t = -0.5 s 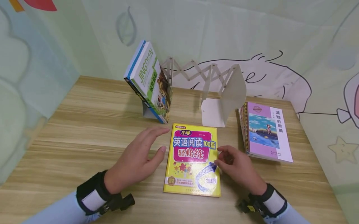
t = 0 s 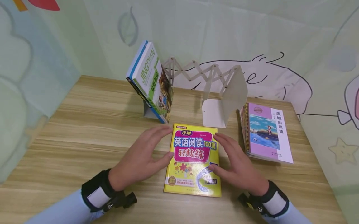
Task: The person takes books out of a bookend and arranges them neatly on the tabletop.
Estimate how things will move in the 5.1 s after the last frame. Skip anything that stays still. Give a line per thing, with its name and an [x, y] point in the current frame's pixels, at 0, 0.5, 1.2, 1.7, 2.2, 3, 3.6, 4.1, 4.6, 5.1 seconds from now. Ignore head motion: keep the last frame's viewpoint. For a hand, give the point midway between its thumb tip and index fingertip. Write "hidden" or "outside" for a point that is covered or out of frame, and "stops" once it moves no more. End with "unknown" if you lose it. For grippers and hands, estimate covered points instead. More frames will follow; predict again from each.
green and white JINGDIAN book with lion cover: [154, 83] [154, 83] [154, 83] [156, 86] [157, 86] [159, 92] [169, 113] [189, 148] [193, 153] [198, 152]
left hand: [168, 141] [168, 139] [143, 88] [139, 90] [138, 85] [142, 88] [143, 109] [158, 127] [163, 121] [161, 122]
right hand: [203, 151] [195, 153] [197, 158] [198, 160] unknown

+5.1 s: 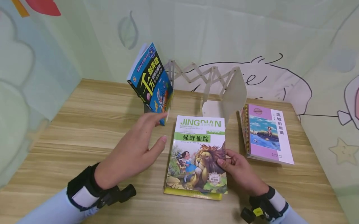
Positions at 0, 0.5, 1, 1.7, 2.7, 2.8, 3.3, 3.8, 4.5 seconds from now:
blue book with cartoon rabbit cover: [151, 83] [151, 83] [151, 83] [151, 83] [153, 84] [153, 83] [144, 84] [165, 108] [188, 148]
left hand: [161, 125] [164, 129] [169, 132] [176, 137] [137, 85] [136, 86] [125, 87] [134, 119] [151, 111]
right hand: [209, 157] [208, 163] [209, 148] [199, 139] [200, 141] [200, 141] [202, 143] [207, 135] [209, 149]

